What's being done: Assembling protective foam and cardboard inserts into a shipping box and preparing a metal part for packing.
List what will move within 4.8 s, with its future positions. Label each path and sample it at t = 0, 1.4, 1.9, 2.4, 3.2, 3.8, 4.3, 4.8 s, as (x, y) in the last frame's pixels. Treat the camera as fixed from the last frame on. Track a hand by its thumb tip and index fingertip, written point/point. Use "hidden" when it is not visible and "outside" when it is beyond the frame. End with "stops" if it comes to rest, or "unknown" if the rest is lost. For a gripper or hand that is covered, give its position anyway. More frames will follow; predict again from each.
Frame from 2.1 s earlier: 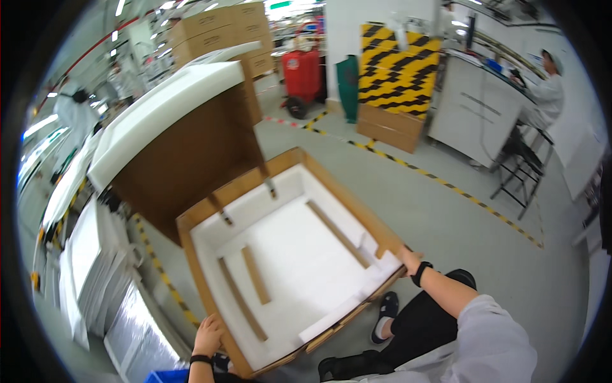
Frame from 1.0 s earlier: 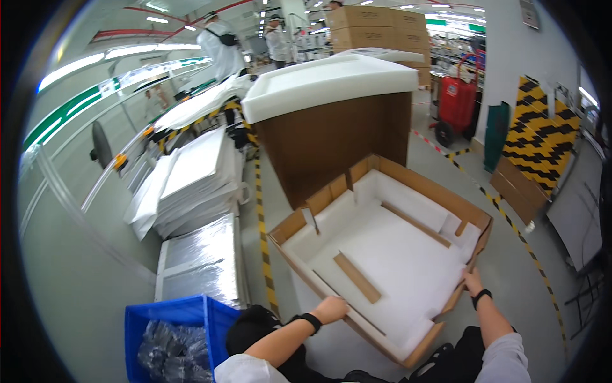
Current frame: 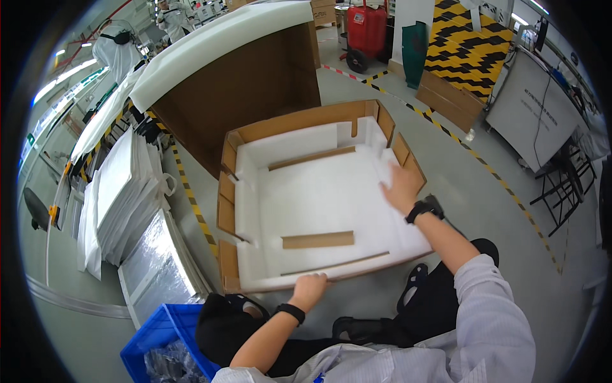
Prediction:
foam-lined cardboard box: (320, 199) (345, 212) (348, 200) (341, 201) (335, 206) (336, 203) (334, 202) (330, 196)
short brown cardboard strip: (318, 240) (479, 225) hidden hidden hidden hidden hidden hidden
left hand: (336, 285)/(322, 283) (376, 261)/(372, 256) (352, 276)/(343, 267) (285, 262)/(272, 249) (254, 276)/(222, 268) (250, 283)/(224, 280) (250, 291)/(234, 295) (235, 284)/(225, 288)
right hand: (386, 186)/(393, 168) (484, 217)/(487, 212) (439, 251)/(438, 231) (428, 252)/(426, 236) (439, 225)/(450, 201) (449, 211)/(441, 216) (438, 223)/(431, 229) (445, 208)/(439, 211)

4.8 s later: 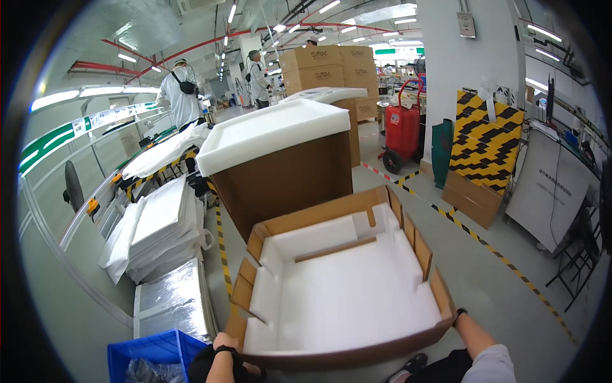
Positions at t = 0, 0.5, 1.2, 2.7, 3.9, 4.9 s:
foam-lined cardboard box: (337, 285) (411, 265) (383, 211) (401, 70) (458, 56) (455, 52)
left hand: (238, 340)/(228, 340) (317, 311)/(311, 317) (352, 321)/(338, 307) (271, 308)/(263, 312) (315, 266)/(310, 272) (346, 195)/(340, 203)
right hand: (442, 302)/(438, 305) (514, 199)/(508, 213) (416, 273)/(427, 221) (460, 279)/(439, 288) (494, 200)/(493, 211) (473, 161)/(489, 162)

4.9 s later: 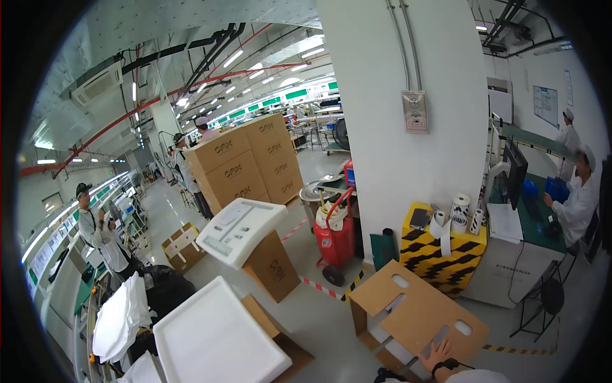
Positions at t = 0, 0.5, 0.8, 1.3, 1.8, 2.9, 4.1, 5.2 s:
foam-lined cardboard box: (416, 321) (420, 302) (416, 309) (415, 310) (393, 300) stops
white molded foam tray: (218, 337) (218, 337) (218, 337) (218, 337) (214, 352) (152, 334) outside (212, 356)
right hand: (420, 357)/(438, 341) (434, 353)/(442, 333) (441, 358)/(451, 334) (454, 336)/(459, 314) (394, 336)/(390, 326) (263, 315)/(259, 325) (211, 337)/(212, 340) (276, 301)/(284, 295)

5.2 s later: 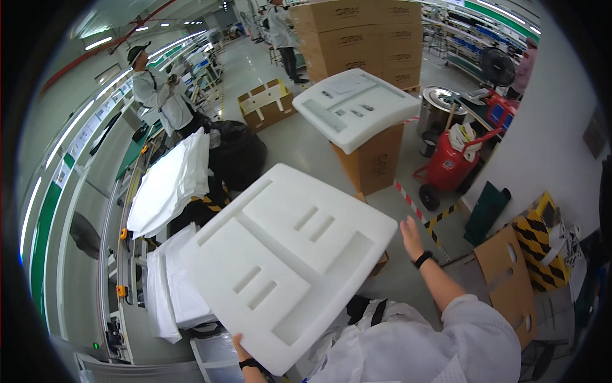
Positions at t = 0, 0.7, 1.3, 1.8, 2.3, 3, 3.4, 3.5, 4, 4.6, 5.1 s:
white molded foam tray: (287, 260) (298, 244) (303, 237) stops
H-shaped metal bracket: (218, 359) (218, 359) (218, 359) (218, 359) (228, 358) (192, 378) outside (180, 382) (130, 353) (223, 260) (262, 254)
clear plastic wrap: (218, 356) (218, 356) (218, 356) (218, 356) (227, 355) (191, 373) (183, 382) (178, 377) (123, 339) (221, 247) (257, 241)
left hand: (238, 335)/(246, 323) (259, 315)/(246, 313) outside outside outside outside outside outside outside (209, 318)/(215, 307) (252, 312)/(257, 304)
right hand: (403, 224)/(409, 216) (398, 237)/(406, 234) (360, 335)/(364, 326) (231, 352)/(243, 350) (253, 336)/(257, 338) (186, 367)/(190, 366) outside outside outside (170, 332)/(170, 321) (238, 283)/(240, 275)

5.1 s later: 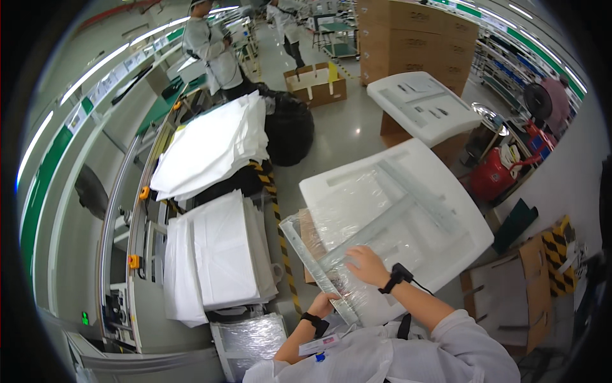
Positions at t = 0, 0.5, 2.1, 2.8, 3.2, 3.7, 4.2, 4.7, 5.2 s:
clear plastic wrap: (361, 218) (357, 221) (366, 222) (362, 225) (372, 222) (370, 233) (366, 226) (362, 237) (370, 250)
left hand: (338, 299)/(342, 289) (329, 290)/(334, 286) (296, 236)/(299, 248) (291, 235)/(293, 248) (300, 243)/(301, 249) (303, 247)/(305, 257) (316, 261)/(317, 261) (317, 261)/(321, 269) (314, 258)/(314, 262)
right hand: (349, 263)/(351, 254) (286, 241)/(286, 228) (314, 255)/(318, 250) (357, 285)/(364, 285) (328, 267)/(328, 255) (351, 289)/(356, 285) (345, 278)/(343, 268) (345, 298)/(351, 295) (446, 280)/(448, 282)

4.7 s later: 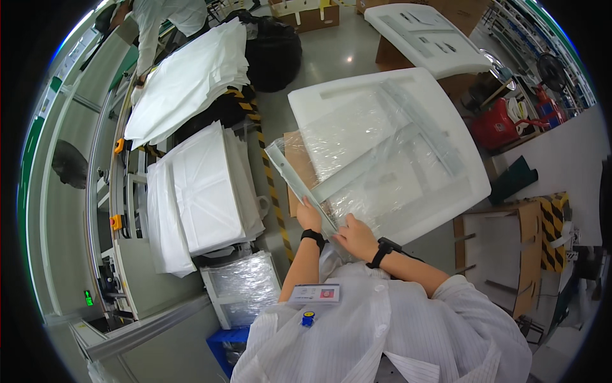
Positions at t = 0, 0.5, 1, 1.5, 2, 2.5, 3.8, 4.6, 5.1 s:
H-shaped metal bracket: (363, 165) (366, 164) (368, 161) (357, 160) (350, 163) (371, 158) (381, 155) (367, 169) (364, 166)
clear plastic wrap: (359, 168) (369, 185) (382, 178) (386, 170) (427, 160) (385, 140) (382, 144) (360, 142) (354, 154)
left hand: (305, 194)/(310, 203) (302, 191)/(301, 195) (314, 225)/(319, 235) (301, 222)/(300, 232) (282, 215)/(276, 221) (404, 175)/(397, 155) (425, 162)/(424, 159) (429, 169)/(423, 150) (336, 206)/(313, 197)
right hand: (337, 238)/(344, 235) (451, 227)/(453, 230) (346, 266)/(340, 254) (447, 225)/(445, 224) (520, 155)/(517, 162) (453, 204)/(447, 189) (466, 130)/(468, 114) (392, 94)/(399, 96) (374, 166)/(365, 147)

